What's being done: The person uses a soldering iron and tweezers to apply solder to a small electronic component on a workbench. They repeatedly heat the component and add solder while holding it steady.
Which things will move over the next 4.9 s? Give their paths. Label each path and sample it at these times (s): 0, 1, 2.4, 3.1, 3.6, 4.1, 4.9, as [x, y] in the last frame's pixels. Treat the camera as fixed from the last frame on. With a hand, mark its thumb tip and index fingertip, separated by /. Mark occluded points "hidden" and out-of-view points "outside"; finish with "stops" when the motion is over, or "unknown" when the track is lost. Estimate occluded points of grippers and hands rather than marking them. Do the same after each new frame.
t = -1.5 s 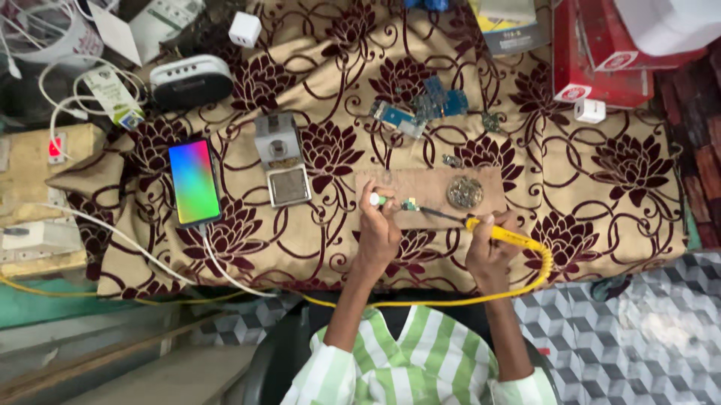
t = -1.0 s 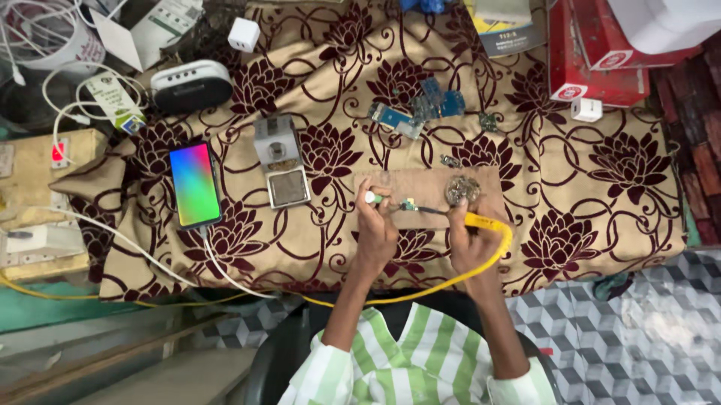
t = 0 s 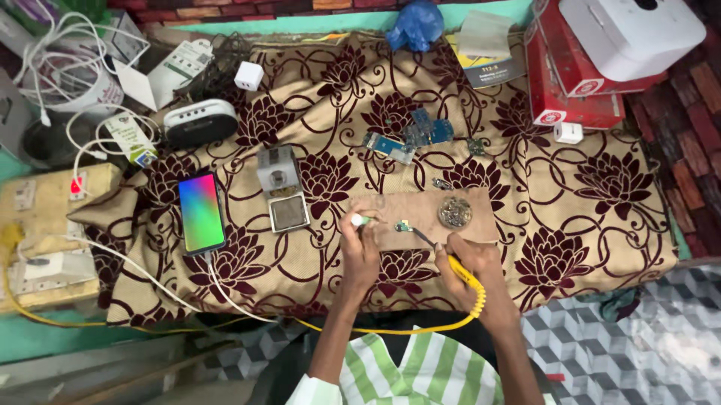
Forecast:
yellow soldering iron: [448, 258] [463, 252] [476, 258] [491, 261] [480, 250] [480, 250] [476, 258]
small green circuit board: [403, 226] [403, 226] [398, 226] [394, 227] [388, 223] [393, 229] [392, 230]
left hand: [368, 220]/[363, 200] [362, 219]/[363, 208] [362, 222]/[365, 217] [367, 214]/[368, 211] [362, 217]/[366, 211] [360, 216]/[362, 210] [353, 221]/[358, 217]
right hand: [437, 249]/[453, 261] [457, 246]/[470, 257] [487, 253]/[486, 266] [515, 271]/[506, 258] [502, 248]/[483, 253] [503, 247]/[480, 256] [498, 251]/[485, 254]

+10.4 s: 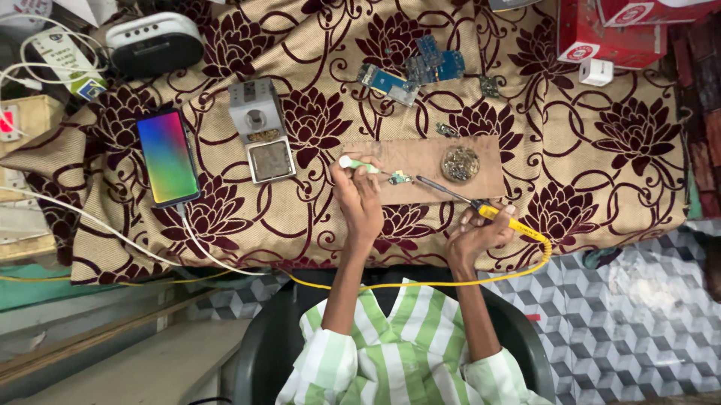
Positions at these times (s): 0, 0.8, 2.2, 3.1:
yellow soldering iron: [487, 210] [485, 212] [481, 206] [472, 200]
right hand: [513, 210]/[490, 209] [512, 212]/[491, 210] [508, 201]/[490, 203] [495, 190]/[485, 201]

